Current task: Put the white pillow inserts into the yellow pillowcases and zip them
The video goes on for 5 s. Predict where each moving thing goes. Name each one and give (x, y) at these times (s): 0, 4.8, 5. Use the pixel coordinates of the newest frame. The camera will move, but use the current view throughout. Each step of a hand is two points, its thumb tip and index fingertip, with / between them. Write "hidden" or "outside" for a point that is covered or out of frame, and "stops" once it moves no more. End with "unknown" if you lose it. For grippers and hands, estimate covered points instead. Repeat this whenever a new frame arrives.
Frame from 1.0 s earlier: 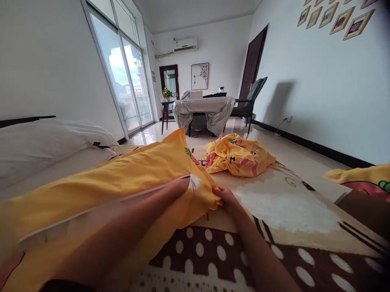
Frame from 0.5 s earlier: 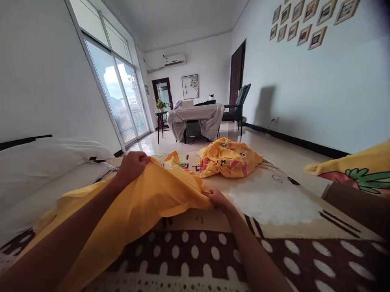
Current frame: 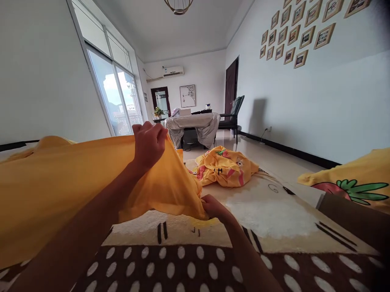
yellow pillowcase with white pillow insert: (91, 182) (178, 251) (180, 248)
left hand: (163, 130)/(160, 139) (93, 228)/(93, 239) (96, 211)/(96, 224)
right hand: (196, 203)/(202, 210) (261, 219)/(265, 238) (248, 201)/(255, 218)

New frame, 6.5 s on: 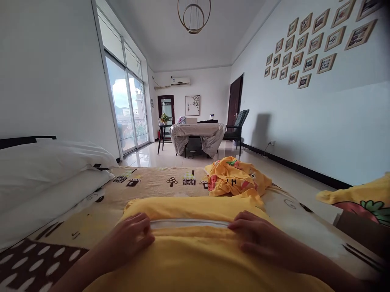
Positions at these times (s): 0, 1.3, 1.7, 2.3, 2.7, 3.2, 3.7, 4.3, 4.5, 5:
yellow pillowcase with white pillow insert: (194, 247) (192, 242) (191, 251) (206, 234) (205, 231) (218, 232) (221, 231) (223, 236) stops
left hand: (152, 235)/(145, 241) (143, 212)/(141, 220) (142, 209)/(139, 217) (164, 212)/(154, 217) (166, 220)/(166, 223) (148, 217)/(151, 223) (141, 216)/(146, 221) (150, 213)/(147, 219) (148, 215)/(145, 223) (145, 223)/(143, 226)
right hand: (240, 246)/(229, 234) (232, 216)/(236, 223) (233, 210)/(237, 218) (249, 212)/(253, 221) (194, 206)/(196, 210) (162, 224)/(159, 225) (164, 229)/(158, 231) (160, 227)/(156, 227) (161, 230)/(155, 229) (161, 232)/(157, 232)

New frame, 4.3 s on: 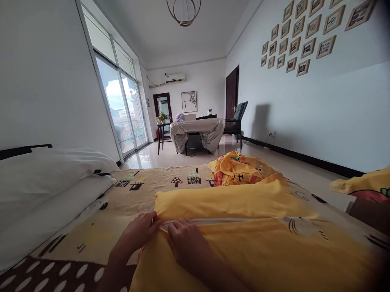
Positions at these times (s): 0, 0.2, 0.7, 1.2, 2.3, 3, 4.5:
left hand: (158, 220)/(156, 227) (156, 223)/(154, 230) (154, 231)/(152, 235) (153, 231)/(152, 233) (163, 230)/(164, 233) (314, 219)/(310, 215) (323, 250)/(322, 257)
right hand: (171, 236)/(167, 235) (173, 239)/(166, 238) (173, 241)/(168, 241) (173, 240)/(169, 240) (300, 241)/(304, 240) (305, 220)/(307, 225) (318, 233)/(331, 241)

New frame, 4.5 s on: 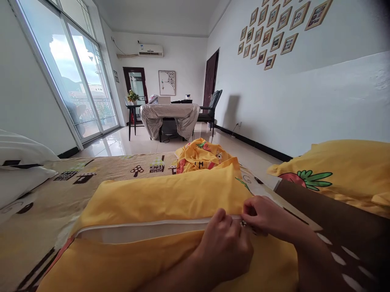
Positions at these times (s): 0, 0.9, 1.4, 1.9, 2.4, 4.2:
yellow pillowcase with white pillow insert: (171, 227) (177, 226) (178, 223) (177, 223) (178, 224) (183, 228)
left hand: (243, 235)/(240, 242) (238, 211)/(234, 214) (241, 208)/(238, 208) (241, 207)/(237, 205) (241, 216)/(241, 215) unknown
right hand: (244, 217)/(252, 224) (246, 211)/(254, 216) (247, 209)/(256, 214) (248, 207)/(256, 213) (251, 213)/(248, 210) (248, 215)/(246, 218)

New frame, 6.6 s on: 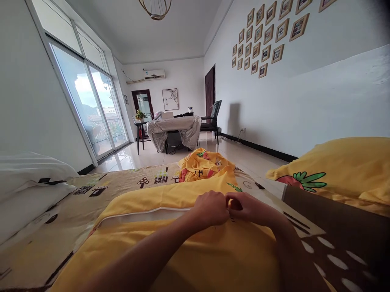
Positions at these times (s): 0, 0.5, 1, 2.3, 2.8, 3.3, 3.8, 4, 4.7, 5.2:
yellow pillowcase with white pillow insert: (177, 230) (177, 231) (177, 231) (178, 233) (177, 234) (178, 237) (181, 238) stops
right hand: (229, 214)/(228, 212) (233, 215)/(235, 215) (231, 215)/(232, 214) (231, 215)/(233, 213) (230, 216)/(230, 214) (225, 214)/(223, 214) (212, 222)/(209, 220) (211, 222)/(207, 219) (195, 227)/(191, 225) (186, 225)/(183, 227)

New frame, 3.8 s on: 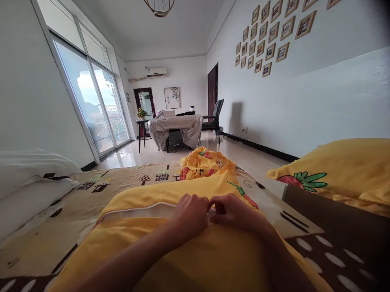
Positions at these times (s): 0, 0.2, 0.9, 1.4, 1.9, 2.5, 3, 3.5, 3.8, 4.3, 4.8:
yellow pillowcase with white pillow insert: (183, 232) (183, 232) (185, 233) (185, 234) (183, 234) (181, 233) (167, 236) (160, 237) (161, 233) (160, 234) (162, 231)
left hand: (202, 213)/(205, 213) (198, 213)/(201, 213) (179, 208)/(178, 216) (169, 208)/(167, 217) (160, 208)/(158, 218) (145, 208)/(144, 217) (123, 211)/(122, 220) (122, 215)/(122, 225) (130, 220)/(128, 229) (123, 218)/(120, 227) (99, 220)/(96, 228)
right hand: (213, 218)/(210, 216) (212, 218)/(208, 215) (196, 222)/(192, 220) (188, 220)/(185, 222) (187, 219)/(189, 226) (189, 220)/(189, 228) (186, 223)/(180, 225) (129, 221)/(127, 222) (141, 223)/(135, 228) (137, 224)/(134, 231) (135, 225)/(134, 233)

